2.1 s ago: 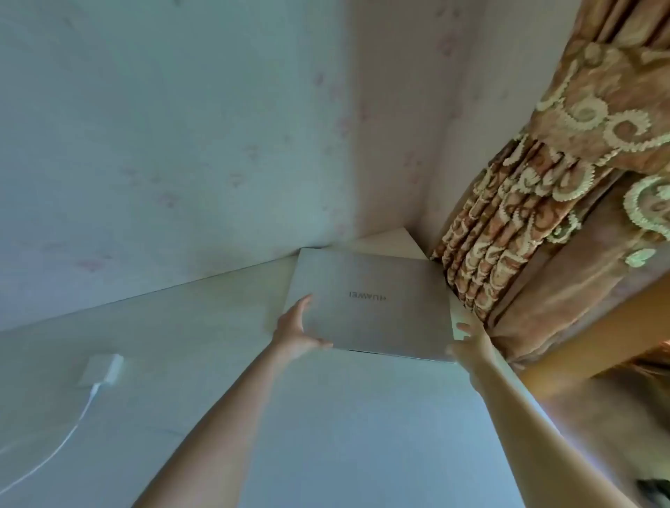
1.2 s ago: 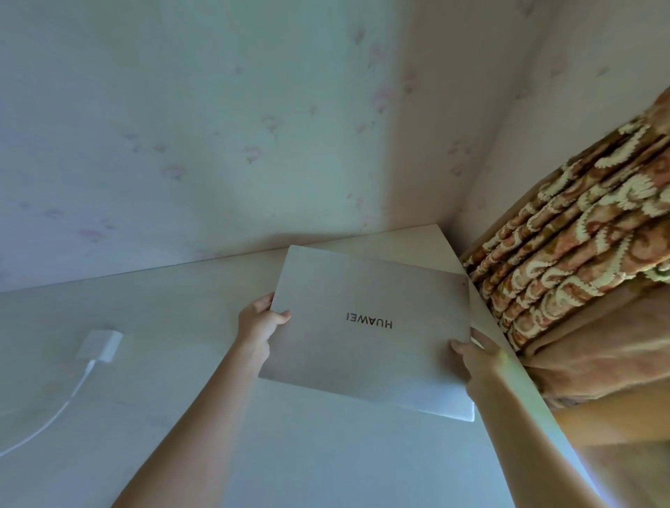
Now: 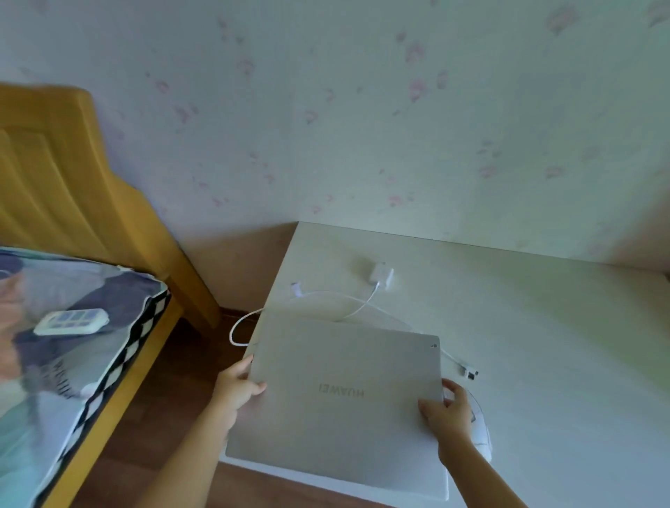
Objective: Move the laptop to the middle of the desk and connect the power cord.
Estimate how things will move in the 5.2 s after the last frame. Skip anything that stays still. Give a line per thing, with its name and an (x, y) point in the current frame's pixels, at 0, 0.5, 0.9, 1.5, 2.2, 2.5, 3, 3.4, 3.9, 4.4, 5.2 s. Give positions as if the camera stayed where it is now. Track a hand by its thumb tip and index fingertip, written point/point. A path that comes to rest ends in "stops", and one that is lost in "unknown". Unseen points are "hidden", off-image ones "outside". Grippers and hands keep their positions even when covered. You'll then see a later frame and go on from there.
silver Huawei laptop: (341, 398) (341, 416) (338, 443) (341, 415) (354, 412) stops
white charger with cable: (381, 277) (381, 277) (381, 277) (381, 277) (381, 277) (383, 274) (372, 271) (280, 252) (160, 281) (77, 305) (82, 315)
left hand: (265, 391)/(258, 361) (253, 397)/(243, 376) (240, 432)/(233, 407) (251, 391)/(244, 366) (346, 305)/(339, 294) (393, 279)/(377, 261) (378, 273)/(367, 261) (290, 254)/(286, 252) (138, 290)/(147, 272) (72, 342)/(63, 312) (88, 332)/(90, 316)
right hand: (427, 407)/(440, 383) (401, 410)/(430, 398) (396, 438)/(431, 428) (388, 419)/(423, 405) (415, 374)/(423, 351) (416, 328)/(421, 309) (379, 273)/(385, 269) (272, 262)/(272, 251) (143, 289)/(158, 274) (71, 312)/(78, 301) (83, 312)/(94, 314)

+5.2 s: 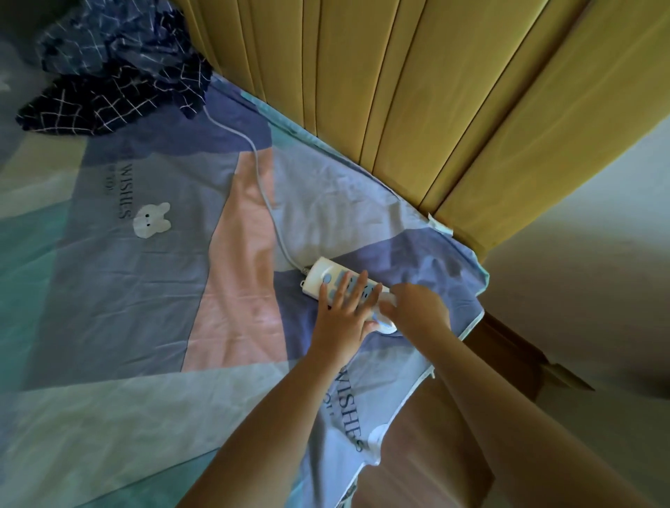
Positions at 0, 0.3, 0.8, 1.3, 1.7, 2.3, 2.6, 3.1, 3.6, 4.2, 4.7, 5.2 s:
white charger with cable: (388, 303) (395, 300) (392, 299) (412, 315) (431, 332) (431, 332) (431, 332) (595, 394) outside outside (600, 438) outside
left hand: (376, 323)/(374, 289) (373, 330)/(372, 287) (375, 330)/(372, 289) (384, 344)/(366, 290) (416, 335)/(438, 294) outside outside outside outside outside outside outside
right hand: (388, 295)/(391, 297) (398, 298)/(402, 303) (390, 298)/(399, 303) (377, 291)/(397, 290) (452, 359)/(446, 300) outside outside outside outside outside outside outside

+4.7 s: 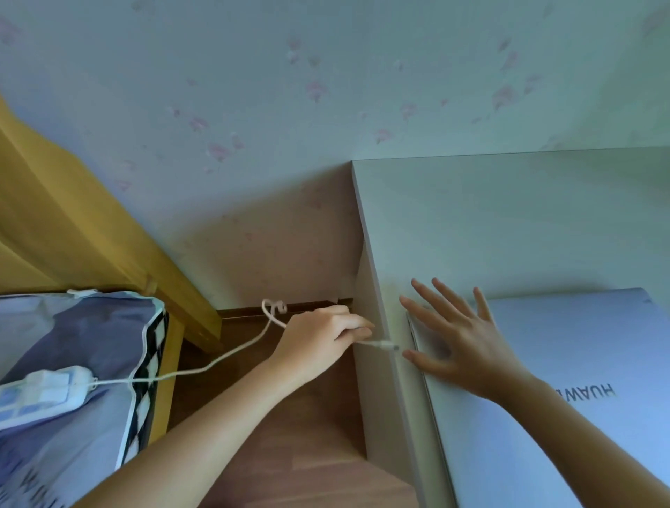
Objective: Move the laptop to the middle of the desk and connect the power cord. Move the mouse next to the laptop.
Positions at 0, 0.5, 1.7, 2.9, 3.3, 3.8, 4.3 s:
silver Huawei laptop: (581, 393) (581, 393) (579, 417) (564, 394) stops
white charger with cable: (246, 346) (283, 366) (267, 411) (326, 322) stops
left hand: (366, 327)/(376, 320) (394, 332)/(403, 319) (398, 339)/(392, 337) (491, 296)/(477, 271) outside/(659, 300) outside outside/(667, 284)
right hand: (406, 350)/(401, 298) (409, 358)/(412, 302) (419, 369)/(428, 328) (609, 342)/(615, 315) outside outside outside

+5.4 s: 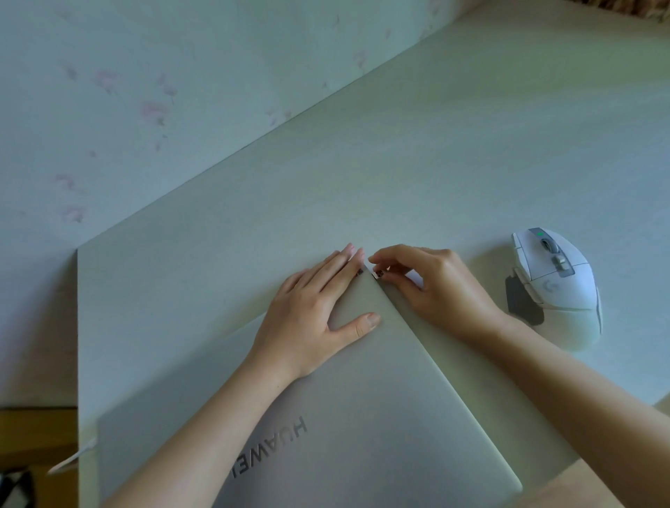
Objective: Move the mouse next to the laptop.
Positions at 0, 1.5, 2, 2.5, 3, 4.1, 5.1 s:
white wireless mouse: (555, 286) (555, 286) (555, 286) (555, 286) (555, 286) (539, 262) (470, 281)
small USB receiver: (378, 273) (395, 285) (400, 286) (402, 286) (390, 280) hidden hidden
left hand: (374, 312)/(361, 247) (373, 315)/(357, 250) (372, 316)/(357, 252) (375, 312)/(359, 250) (373, 311)/(357, 248) (356, 307)/(351, 274) (358, 311)/(350, 278)
right hand: (388, 273)/(373, 259) (394, 282)/(388, 266) (397, 284)/(389, 268) (398, 279)/(395, 248) (389, 279)/(389, 259) (515, 304)/(517, 273) (454, 316)/(439, 287)

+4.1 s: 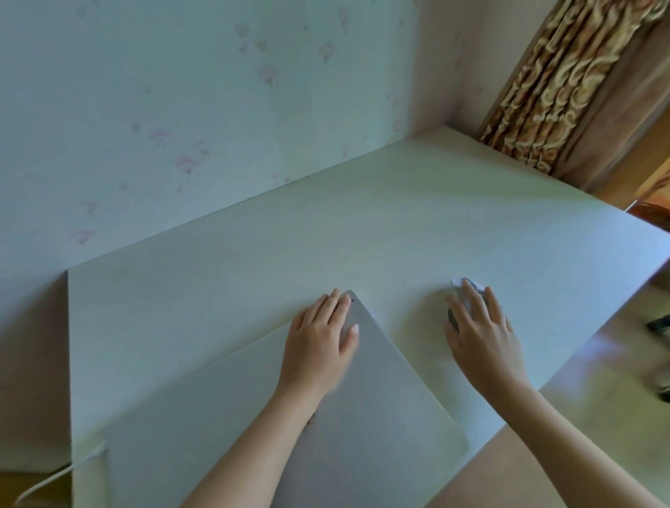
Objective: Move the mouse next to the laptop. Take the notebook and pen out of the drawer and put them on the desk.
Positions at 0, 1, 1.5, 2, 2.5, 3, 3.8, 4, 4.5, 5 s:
white wireless mouse: (469, 304) (423, 316) (426, 314) (448, 309) (438, 312) (423, 316) (438, 328) (438, 328) (438, 328) hidden
left hand: (350, 326)/(343, 302) (351, 329)/(341, 306) (385, 317)/(377, 286) (461, 306)/(430, 239) (423, 295)/(401, 247) (392, 321)/(370, 292) (497, 390)/(478, 358) outside unknown
right hand: (456, 328)/(457, 306) (419, 333)/(407, 314) (427, 318)/(414, 295) (463, 303)/(442, 282) (450, 297)/(453, 269) (419, 331)/(412, 304) (564, 422)/(548, 355) outside unknown

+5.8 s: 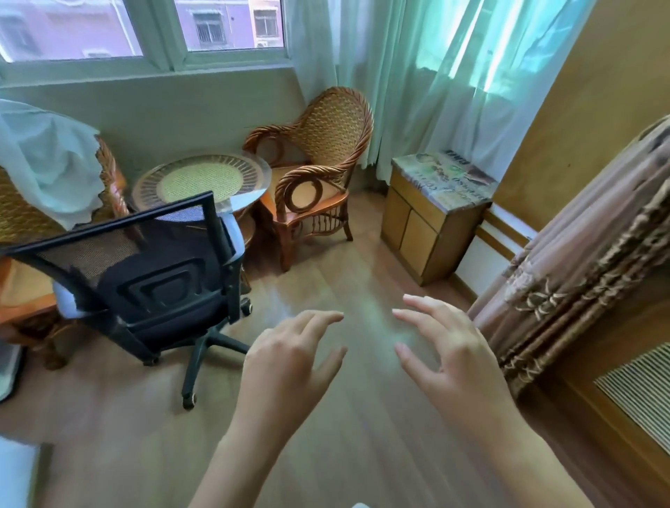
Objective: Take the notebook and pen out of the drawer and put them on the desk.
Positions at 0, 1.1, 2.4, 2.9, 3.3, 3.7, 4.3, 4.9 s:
left hand: (343, 349)/(339, 322) (389, 147)/(389, 140) (410, 180)/(411, 182) unknown
right hand: (400, 343)/(395, 313) (419, 144)/(419, 142) unknown

